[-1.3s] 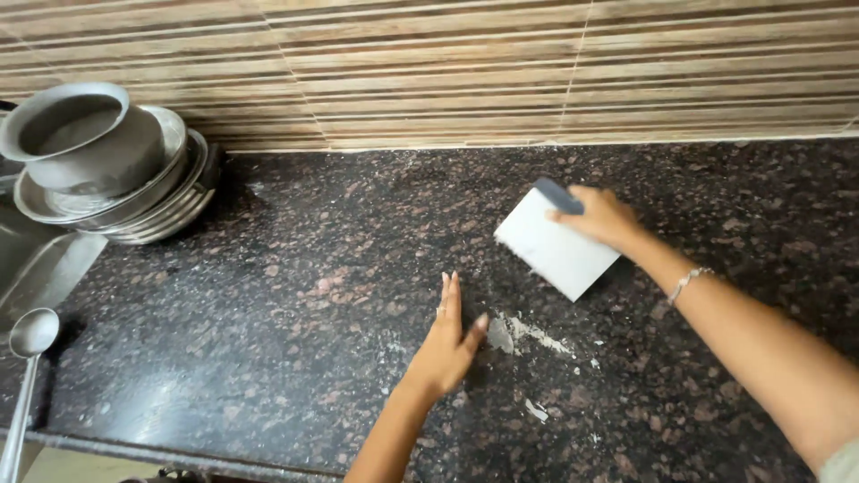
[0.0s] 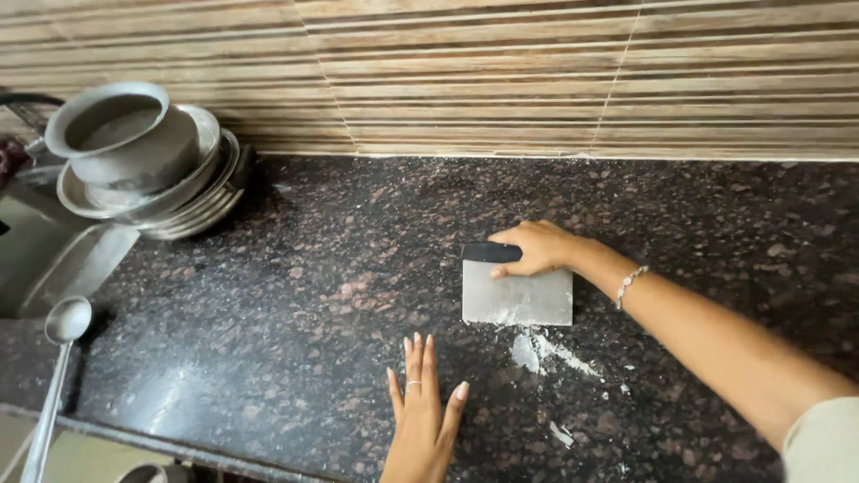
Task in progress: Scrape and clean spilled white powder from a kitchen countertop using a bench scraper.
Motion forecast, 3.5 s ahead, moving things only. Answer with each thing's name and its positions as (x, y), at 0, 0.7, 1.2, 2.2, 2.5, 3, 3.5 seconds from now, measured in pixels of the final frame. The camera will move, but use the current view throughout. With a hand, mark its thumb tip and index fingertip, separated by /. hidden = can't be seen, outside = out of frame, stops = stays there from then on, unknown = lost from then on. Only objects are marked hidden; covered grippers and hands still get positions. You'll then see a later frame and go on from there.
metal bench scraper with dark handle: (517, 284) (503, 297) (536, 357) (635, 328) (599, 346) (610, 346) (604, 380)
pile of white powder: (542, 352) (542, 352) (566, 403) (585, 389) (585, 378) (593, 383) hidden
left hand: (461, 385)/(424, 341) (459, 389)/(422, 345) (479, 393)/(441, 350) (530, 356)/(514, 319) (541, 343)/(525, 310) (557, 348)/(535, 314) (555, 341)/(530, 307)
right hand: (497, 274)/(497, 257) (479, 291)/(469, 262) (516, 353)/(503, 319) (625, 302)/(648, 305) (588, 316)/(615, 289) (600, 314)/(628, 291) (586, 346)/(611, 336)

